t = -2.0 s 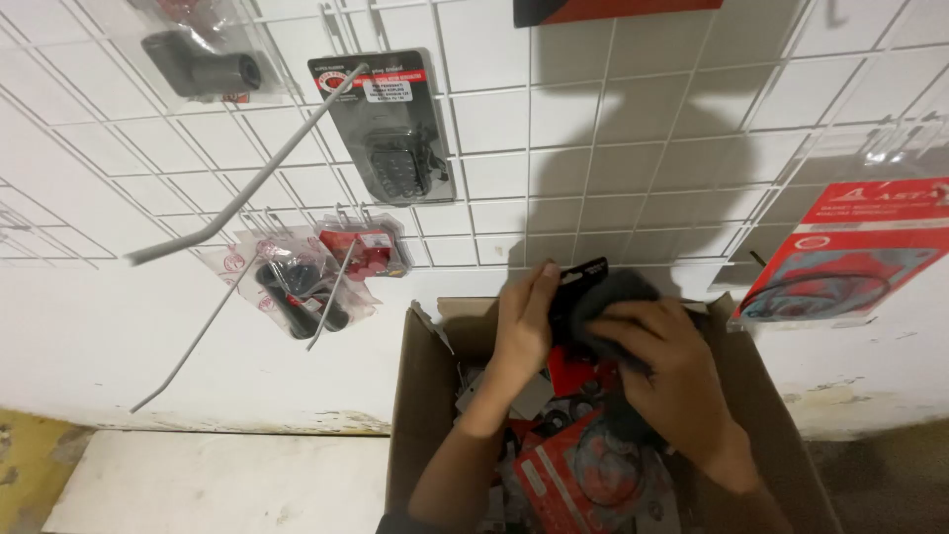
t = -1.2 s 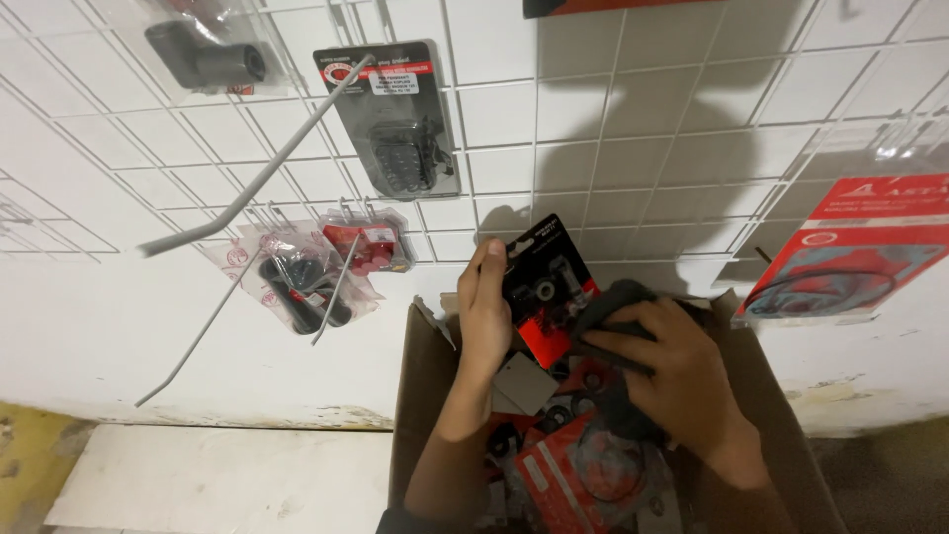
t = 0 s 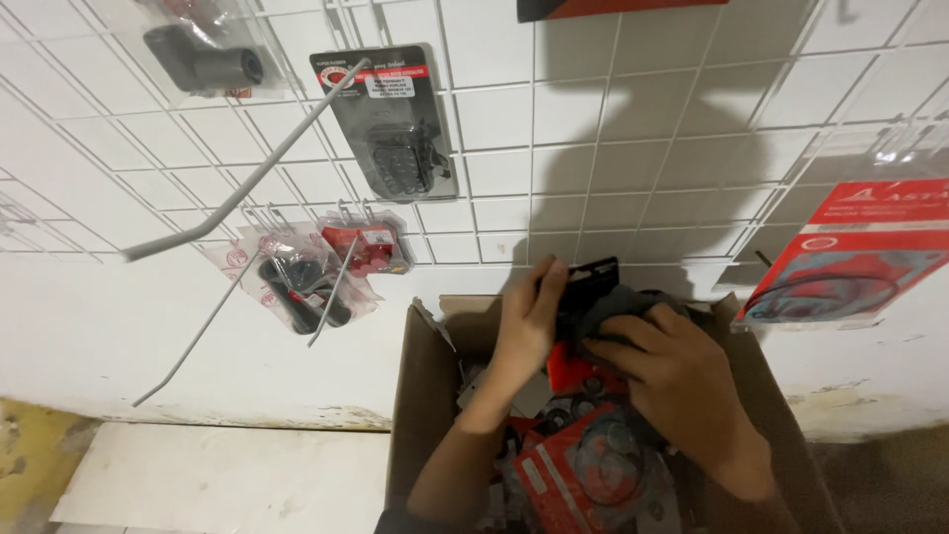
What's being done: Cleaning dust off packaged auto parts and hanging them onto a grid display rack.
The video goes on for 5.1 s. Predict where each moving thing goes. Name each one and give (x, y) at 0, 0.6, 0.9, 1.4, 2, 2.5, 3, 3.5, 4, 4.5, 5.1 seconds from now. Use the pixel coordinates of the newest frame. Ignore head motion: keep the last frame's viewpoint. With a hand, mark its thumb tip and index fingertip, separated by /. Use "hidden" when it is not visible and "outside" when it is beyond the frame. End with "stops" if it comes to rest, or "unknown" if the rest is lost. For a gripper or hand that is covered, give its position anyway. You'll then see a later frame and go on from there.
black and red blister pack of small parts: (574, 320) (584, 336) (589, 337) (596, 336) (582, 342) (594, 327) (573, 263) (602, 273) (615, 310) (640, 276) (613, 317)
dark gray cleaning cloth: (615, 329) (616, 339) (619, 331) (635, 329) (608, 322) (659, 363) (576, 353) (582, 350) (644, 330) (613, 340) (636, 343)
left hand: (560, 273)/(569, 273) (583, 282)/(596, 294) (586, 281)/(598, 298) (581, 282)/(589, 311) (574, 276)/(588, 305) (592, 277)/(562, 271) (534, 257)/(540, 212) (562, 277)/(585, 230) (589, 294)/(617, 249) (596, 321)/(613, 296) (600, 292)/(629, 268)
right hand: (623, 366)/(591, 344) (614, 363)/(595, 324) (626, 358)/(604, 319) (639, 337)/(622, 304) (607, 352)/(594, 316) (622, 321)/(648, 277) (564, 368)/(561, 341) (571, 347)/(579, 323) (655, 287)/(675, 261) (591, 326)/(600, 309) (650, 299)/(661, 298)

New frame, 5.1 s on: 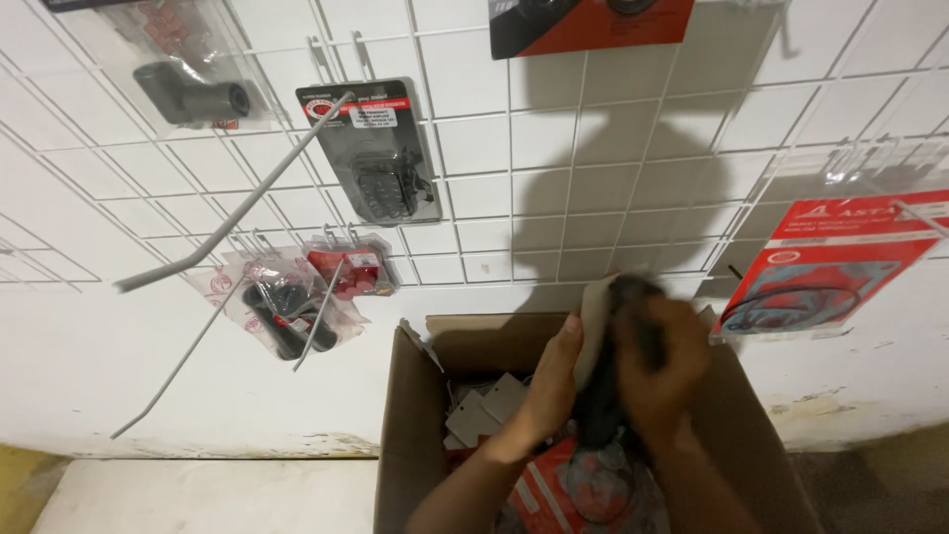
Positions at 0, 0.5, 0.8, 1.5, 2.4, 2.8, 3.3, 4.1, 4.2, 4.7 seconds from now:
black and red blister pack of small parts: (593, 334) (564, 300) (556, 299) (557, 300) (591, 301) (576, 313) (586, 320) (589, 335) (583, 331) (565, 298)
dark gray cleaning cloth: (615, 359) (580, 375) (596, 387) (597, 395) (584, 369) (602, 365) (604, 347) (631, 342) (616, 355) (573, 381)
left hand: (579, 309)/(607, 286) (515, 315)/(539, 282) (502, 300)/(546, 277) (501, 297)/(536, 280) (540, 306)/(583, 293) (535, 300)/(581, 291) (558, 308)/(586, 298) (563, 303)/(566, 295) (559, 313)/(574, 302) (524, 305)/(554, 292)
right hand: (627, 315)/(637, 314) (572, 364)/(574, 345) (586, 382)/(571, 352) (604, 403)/(571, 373) (581, 387)/(555, 360) (611, 366)/(586, 331) (605, 340)/(598, 332) (638, 326)/(631, 314) (617, 353)/(605, 323) (580, 396)/(550, 370)

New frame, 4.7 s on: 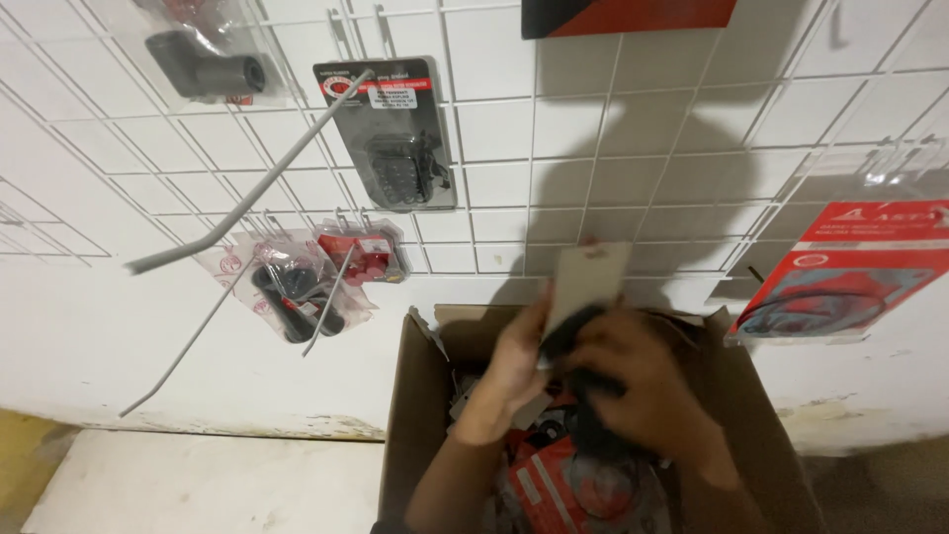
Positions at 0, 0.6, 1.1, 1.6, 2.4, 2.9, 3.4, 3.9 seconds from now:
black and red blister pack of small parts: (584, 294) (590, 290) (607, 324) (605, 323) (613, 293) (619, 317) (614, 340) (600, 314)
dark gray cleaning cloth: (589, 380) (612, 362) (640, 360) (623, 358) (680, 345) (655, 342) (642, 327) (643, 341)
left hand: (542, 299)/(572, 287) (576, 329)/(567, 295) (603, 320)/(609, 290) (602, 320)/(635, 265) (610, 323)/(617, 292) (629, 360)/(635, 339) (620, 373)/(640, 343) (581, 309)/(616, 314)
right hand: (595, 395)/(566, 368) (621, 362)/(606, 329) (653, 332)/(662, 309) (626, 330)/(645, 288) (705, 328)/(743, 271) (676, 341)/(662, 297) (658, 353)/(627, 311) (643, 379)/(618, 356)

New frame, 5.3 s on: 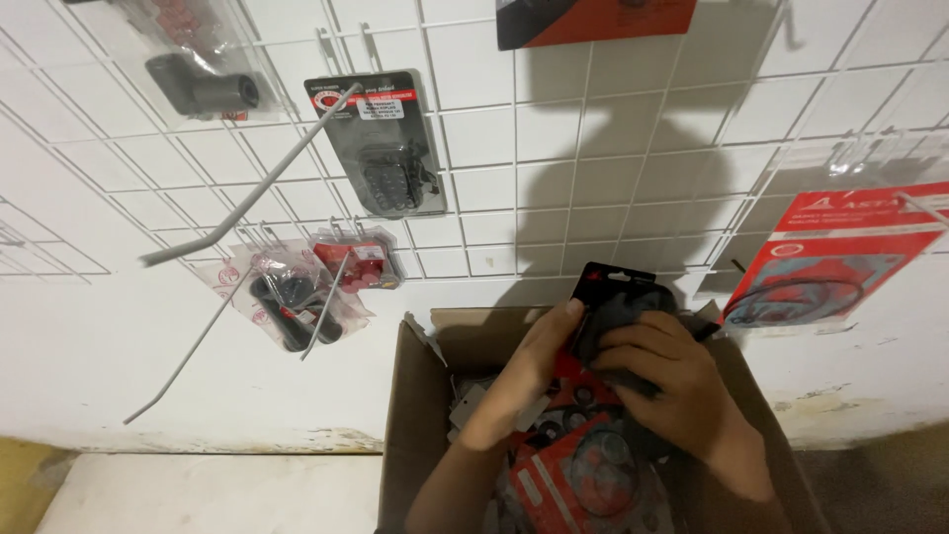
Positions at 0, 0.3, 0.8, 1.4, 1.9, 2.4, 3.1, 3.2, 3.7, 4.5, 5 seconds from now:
black and red blister pack of small parts: (593, 319) (598, 320) (596, 315) (607, 285) (598, 272) (586, 282) (575, 274) (571, 277) (580, 263) (565, 266) (572, 268)
dark gray cleaning cloth: (626, 349) (632, 350) (635, 358) (634, 342) (626, 327) (622, 313) (600, 303) (594, 309) (591, 320) (598, 398) (625, 407)
left hand: (572, 309)/(603, 298) (576, 305)/(612, 317) (575, 308)/(593, 292) (578, 280)/(607, 275) (578, 257)/(600, 258) (569, 252)/(575, 248) (555, 301)/(546, 261) (538, 268)/(562, 260) (548, 337)/(540, 265) (530, 266)/(573, 252) (537, 270)/(573, 256)
right hand: (613, 388)/(600, 368) (619, 389)/(607, 367) (636, 367)/(621, 343) (632, 362)/(618, 339) (619, 324)/(629, 267) (618, 316)/(604, 280) (611, 316)/(586, 281) (610, 338)/(586, 293) (603, 343)/(571, 302) (597, 374)/(579, 342) (632, 374)/(611, 340)

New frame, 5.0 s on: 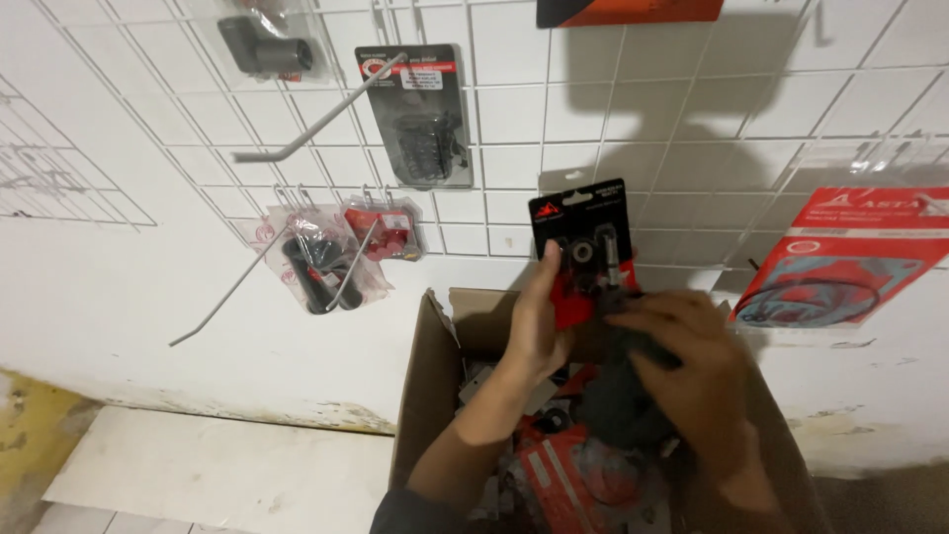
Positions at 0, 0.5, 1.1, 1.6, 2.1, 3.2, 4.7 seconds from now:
black and red blister pack of small parts: (584, 252) (584, 256) (602, 264) (643, 293) (635, 300) (640, 302) (581, 262)
dark gray cleaning cloth: (623, 386) (629, 368) (620, 402) (651, 361) (667, 341) (676, 343) (624, 374)
left hand: (550, 249)/(587, 243) (545, 253)/(586, 241) (563, 268)/(592, 256) (626, 301)/(652, 274) (611, 282)/(634, 257) (618, 285)/(610, 327) (530, 268)/(596, 233)
right hand: (633, 356)/(615, 321) (624, 355)/(614, 315) (621, 384)/(594, 349) (655, 336)/(661, 306) (693, 321)/(685, 283) (687, 325)/(685, 281) (634, 355)/(624, 308)

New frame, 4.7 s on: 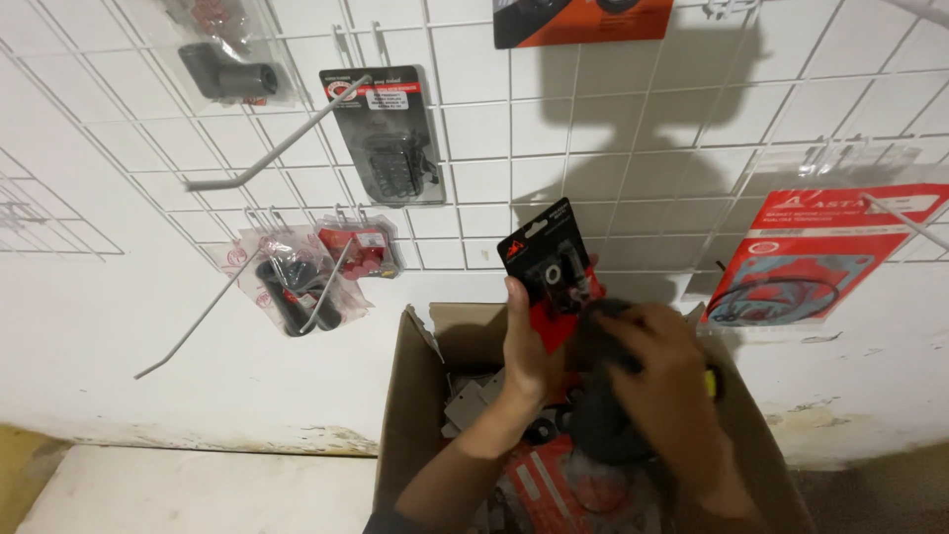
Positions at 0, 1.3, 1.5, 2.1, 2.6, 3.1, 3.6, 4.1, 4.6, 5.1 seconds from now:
black and red blister pack of small parts: (553, 274) (609, 323) (614, 301) (613, 328) (612, 312) (618, 316) (622, 341) (618, 315) (591, 294) (579, 286)
dark gray cleaning cloth: (602, 383) (632, 367) (613, 372) (655, 367) (628, 371) (638, 383) (657, 373) (627, 398) (616, 418) (618, 418)
left hand: (504, 283)/(566, 246) (575, 295)/(641, 285) (565, 290)/(632, 289) (579, 298)/(627, 280) (582, 290)/(605, 264) (582, 295)/(614, 278) (598, 307)/(625, 292) (573, 295)/(635, 286) (589, 315)/(591, 259) (566, 292)/(607, 275)
right hand: (610, 363)/(599, 318) (649, 337)/(622, 317) (612, 394)/(588, 362) (674, 337)/(668, 303) (632, 375)/(611, 341) (655, 345)/(645, 312) (662, 355)/(659, 316) (614, 400)/(604, 368) (595, 408)/(579, 372) (630, 392)/(611, 357)

